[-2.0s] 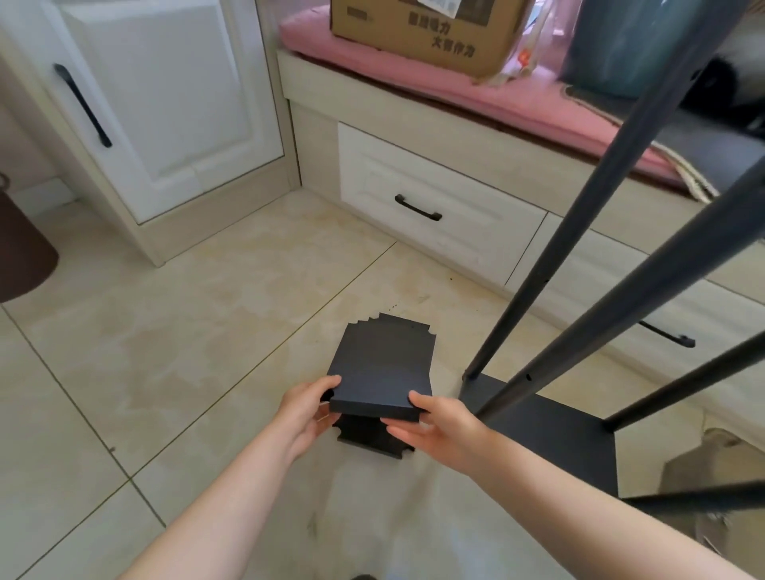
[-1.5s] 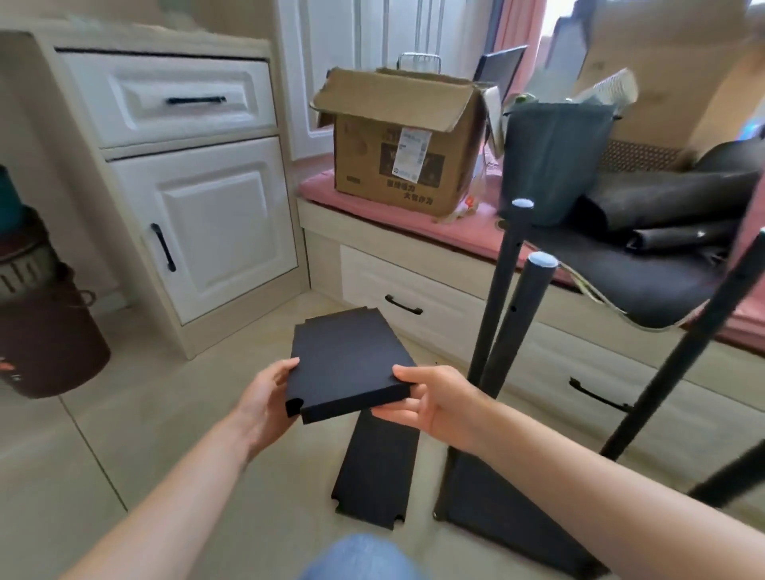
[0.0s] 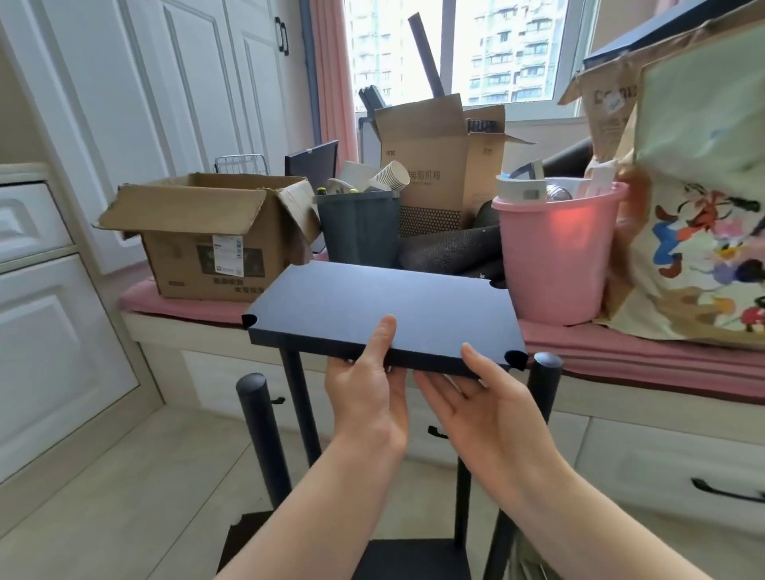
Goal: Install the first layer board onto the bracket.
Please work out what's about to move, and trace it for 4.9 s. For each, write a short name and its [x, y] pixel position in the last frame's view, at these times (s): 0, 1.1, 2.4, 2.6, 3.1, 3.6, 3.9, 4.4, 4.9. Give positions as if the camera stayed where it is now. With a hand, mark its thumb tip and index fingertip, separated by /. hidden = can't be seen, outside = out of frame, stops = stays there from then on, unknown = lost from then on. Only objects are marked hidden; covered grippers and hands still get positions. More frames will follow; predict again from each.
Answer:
black notched shelf board: [385, 311] [382, 328] [402, 347] [402, 354] [393, 365] [400, 372] [403, 377] [405, 377] [399, 382]
left hand: [392, 318]/[366, 303] [358, 356]/[371, 353] [299, 329]/[301, 323] [295, 336]/[299, 332] [268, 376]/[268, 386] [289, 380]/[300, 379] [292, 386]/[293, 388] [291, 388]/[290, 386] [287, 391]/[286, 391]
right hand: [455, 348]/[435, 332] [473, 344]/[454, 336] [458, 342]/[448, 336] [456, 350]/[446, 345] [450, 366]/[440, 363] [454, 379]/[444, 377] [467, 388]/[444, 414] [625, 374]/[592, 387] [539, 362]/[493, 360]

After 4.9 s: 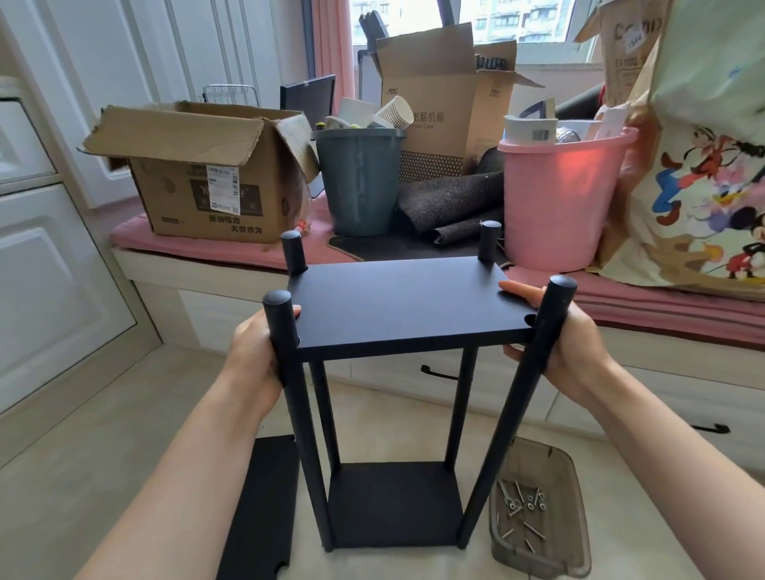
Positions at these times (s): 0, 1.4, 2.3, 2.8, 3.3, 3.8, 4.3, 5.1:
black notched shelf board: [406, 305] [408, 330] [402, 340] [398, 359] [396, 379] [394, 396] [391, 403] [386, 408]
left hand: [299, 311]/[297, 313] [293, 338]/[287, 344] [294, 344]/[296, 349] [297, 370]/[302, 361] [302, 387]/[306, 383] [310, 405]/[308, 399] [311, 409]/[306, 397] [280, 404]/[291, 406]
right hand: [541, 290]/[497, 287] [531, 327]/[495, 327] [523, 335]/[485, 332] [508, 348]/[477, 354] [502, 369]/[472, 379] [497, 382]/[473, 398] [478, 400]/[473, 405] [463, 431]/[469, 429]

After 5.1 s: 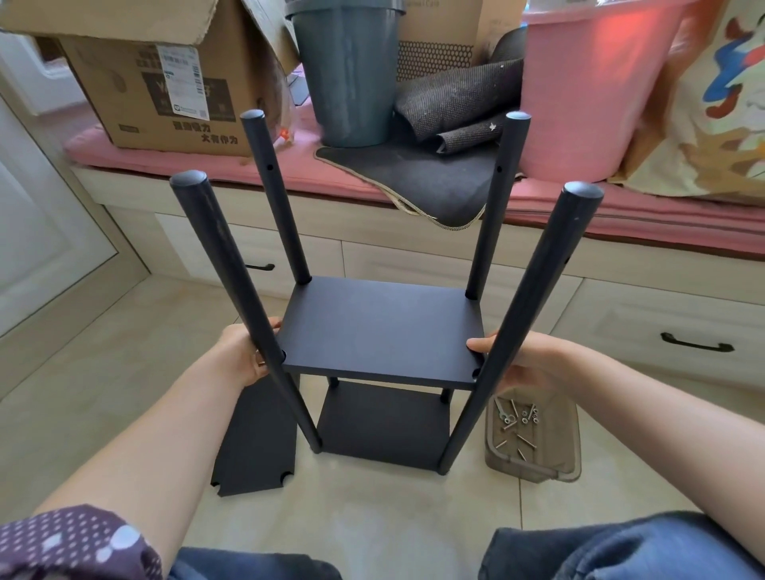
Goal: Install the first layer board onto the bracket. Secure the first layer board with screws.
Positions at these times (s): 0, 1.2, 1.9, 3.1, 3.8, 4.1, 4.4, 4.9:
black notched shelf board: [382, 330] [368, 329] [363, 324] [368, 315] stops
black four-pole rack frame: [384, 425] [370, 419] [363, 413] [436, 397] [442, 399] [443, 412] [433, 425] [424, 423]
left hand: [269, 328]/[281, 330] [475, 407]/[460, 357] [466, 392]/[451, 361] [457, 367]/[446, 359] [461, 371]/[450, 359] [463, 374]/[448, 358] [466, 372]/[454, 353] [468, 369]/[451, 349]
right hand: [465, 351]/[470, 350] [449, 359]/[453, 366] [476, 360]/[470, 367] [498, 444]/[502, 451] [504, 432]/[503, 443] [501, 415]/[500, 425] [494, 449]/[499, 460] [483, 401]/[481, 405]

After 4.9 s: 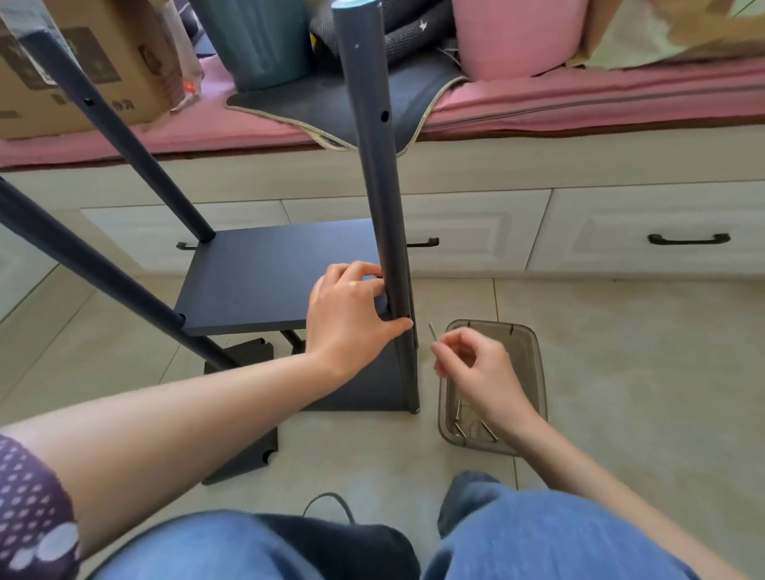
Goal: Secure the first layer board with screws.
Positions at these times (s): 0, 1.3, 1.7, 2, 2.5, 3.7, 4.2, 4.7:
black notched shelf board: [287, 275] [284, 276] [282, 275] [278, 278] [275, 281] [276, 284] [271, 289] [270, 288]
black four-pole rack frame: [371, 383] [307, 366] [300, 363] [291, 359] [297, 362] [298, 368] stops
silver screw: [434, 334] [415, 320] [421, 314] [422, 321] [408, 319] [415, 326] [410, 328] [404, 328]
left hand: [412, 315]/[392, 296] [412, 317]/[391, 283] [398, 317]/[384, 287] [345, 334]/[361, 361] [382, 307]/[395, 314] [375, 305]/[401, 311] [372, 314]/[393, 320] [370, 316]/[390, 319]
right hand: [435, 348]/[434, 352] [409, 323]/[406, 330] [407, 315]/[405, 318] [411, 317]/[407, 316] [412, 327]/[402, 302] [419, 334]/[416, 323] [408, 334]/[408, 325] [404, 333]/[407, 332]

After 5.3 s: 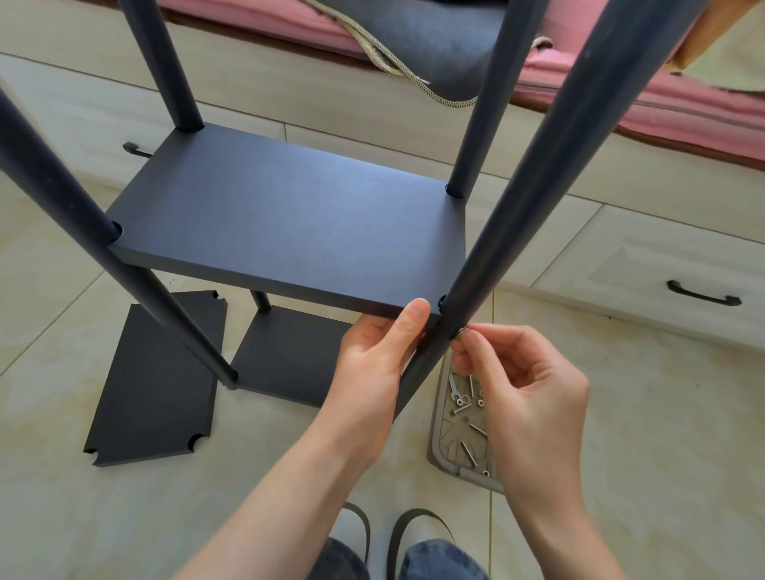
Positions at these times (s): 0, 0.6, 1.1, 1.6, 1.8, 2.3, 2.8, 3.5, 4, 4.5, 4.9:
black notched shelf board: [294, 220] [294, 222] [293, 222] [276, 225] [264, 230] [244, 219] [129, 187] [140, 176] [189, 185] [204, 183] [167, 181]
black four-pole rack frame: [294, 355] [296, 355] [294, 358] [278, 370] [262, 376] [361, 477] [323, 518] [341, 501] [362, 466] [362, 458] [343, 471]
silver screw: [463, 331] [458, 335] [455, 331] [425, 348] [404, 367] hidden hidden hidden hidden hidden hidden
left hand: [426, 303]/[442, 315] [449, 326]/[444, 310] [459, 340]/[431, 299] [426, 362]/[392, 310] [405, 381]/[363, 313] [328, 376]/[125, 260] [150, 344]/[153, 270] [106, 312]/[118, 236] [142, 306]/[155, 236] [138, 302]/[148, 233] [123, 282]/[136, 217]
right hand: [467, 334]/[463, 331] [470, 332]/[463, 333] [462, 328]/[461, 333] [456, 265]/[437, 264] [418, 263]/[401, 270] [373, 246]/[356, 261] [255, 195]/[247, 223] [473, 357]/[464, 354] [471, 412]/[460, 403] [456, 402]/[457, 403] [474, 396]/[475, 392]

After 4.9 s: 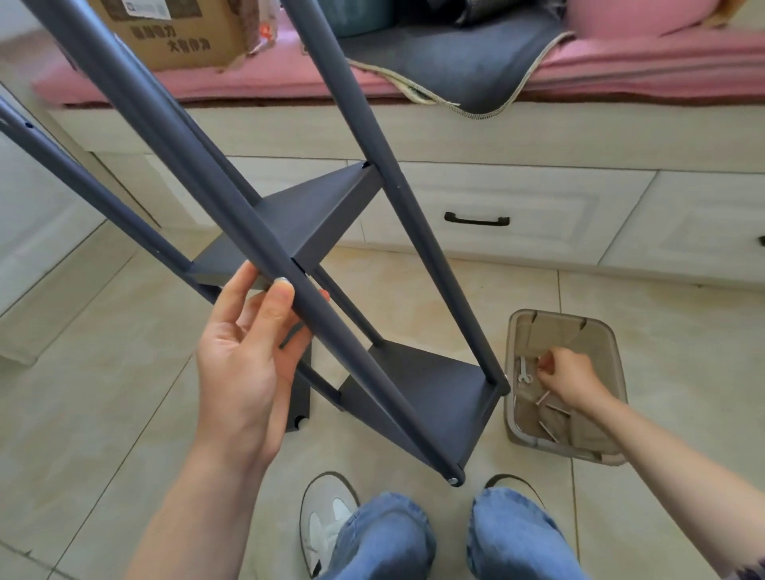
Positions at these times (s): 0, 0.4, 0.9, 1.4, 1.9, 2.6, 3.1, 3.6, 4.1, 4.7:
black notched shelf board: [293, 227] [250, 214] [232, 202] [200, 221] [208, 297] [208, 316] [202, 309] stops
black four-pole rack frame: [418, 401] [390, 405] [358, 383] [389, 359] [424, 369] [403, 356] [351, 358] [329, 353] stops
small silver nut: hidden hidden hidden hidden hidden [276, 315] [224, 329] [216, 330] [210, 332] [205, 343]
left hand: [285, 286]/[278, 252] [248, 261]/[247, 234] [204, 236]/[214, 219] [169, 259]/[179, 249] [175, 334]/[197, 329] [177, 361]/[204, 350] [171, 359]/[201, 349] [172, 357]/[191, 343] stops
right hand: [542, 372]/[543, 369] [482, 318]/[479, 318] [412, 359]/[413, 361] [415, 328]/[421, 334] [415, 314]/[421, 320] [279, 314]/[274, 315] [227, 325]/[217, 330] [215, 334]/[214, 328] [209, 335]/[206, 337] [204, 348]/[202, 345]

